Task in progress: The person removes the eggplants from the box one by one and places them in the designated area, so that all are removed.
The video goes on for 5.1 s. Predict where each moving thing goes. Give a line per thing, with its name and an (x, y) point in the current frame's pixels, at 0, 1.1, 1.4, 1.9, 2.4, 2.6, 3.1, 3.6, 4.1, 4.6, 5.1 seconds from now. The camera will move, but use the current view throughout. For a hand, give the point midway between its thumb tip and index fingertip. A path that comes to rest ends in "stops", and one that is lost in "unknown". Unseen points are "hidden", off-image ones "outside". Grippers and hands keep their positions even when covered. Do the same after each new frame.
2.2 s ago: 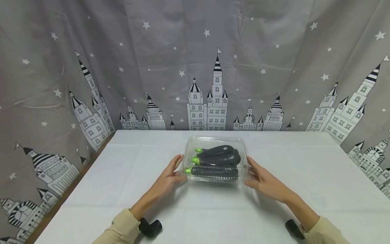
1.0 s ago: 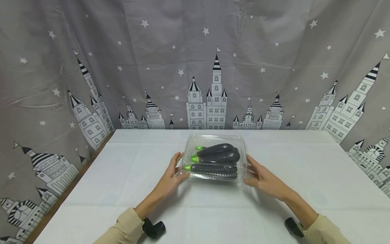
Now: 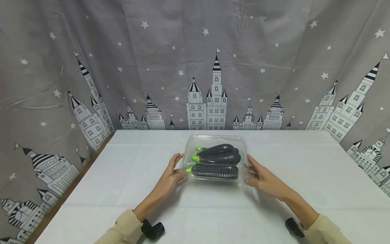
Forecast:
left hand: (176, 161) (181, 167) stops
right hand: (238, 165) (239, 164) (239, 165) (238, 166) (238, 166) (237, 164) (226, 159) (216, 163) (210, 166) stops

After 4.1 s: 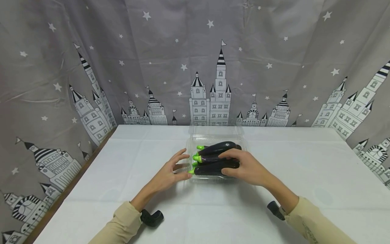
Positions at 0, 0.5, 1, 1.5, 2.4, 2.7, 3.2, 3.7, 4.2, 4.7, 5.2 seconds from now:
dark purple eggplant: (216, 168) (216, 166) (216, 166) (216, 166) (216, 167) (216, 167) (217, 165) (220, 160) (229, 155) (237, 154) (243, 153)
right hand: (213, 164) (213, 165) (215, 166) (215, 165) (215, 167) (216, 169) (216, 168) (221, 164) (227, 160) (231, 159) (235, 157)

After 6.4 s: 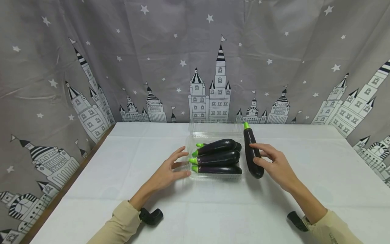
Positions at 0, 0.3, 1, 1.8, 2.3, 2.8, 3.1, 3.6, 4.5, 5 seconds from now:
dark purple eggplant: (252, 152) (255, 152) (262, 152) (264, 160) (261, 164) (260, 165) (255, 165) stops
right hand: (244, 151) (246, 151) (255, 148) (252, 157) (249, 161) (251, 160) (250, 160) (247, 161) (247, 162) (247, 156)

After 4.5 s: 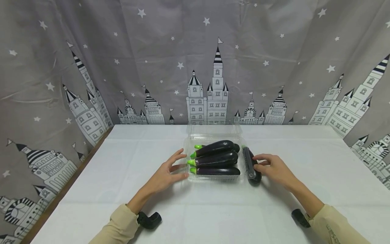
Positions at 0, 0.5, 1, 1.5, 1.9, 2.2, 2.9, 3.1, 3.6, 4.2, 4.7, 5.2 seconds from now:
dark purple eggplant: (214, 161) (214, 161) (214, 161) (214, 161) (214, 161) (214, 160) (217, 154) (217, 154) (217, 154) (217, 154) (218, 153) (221, 150)
right hand: (245, 163) (245, 156) (234, 156) (220, 159) (211, 157) (205, 158) (206, 159) (206, 160) (208, 159) (209, 158) (209, 157) (210, 153)

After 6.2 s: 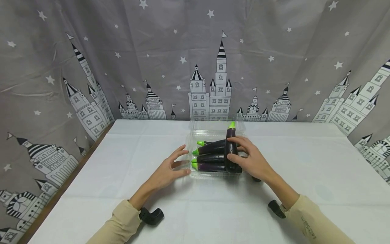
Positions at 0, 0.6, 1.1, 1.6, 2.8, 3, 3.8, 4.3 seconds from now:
dark purple eggplant: (232, 148) (231, 150) (232, 150) (239, 151) (269, 156) (270, 156) (270, 162) (269, 163)
right hand: (220, 147) (221, 149) (221, 149) (229, 150) (258, 152) (260, 152) (259, 159) (258, 159)

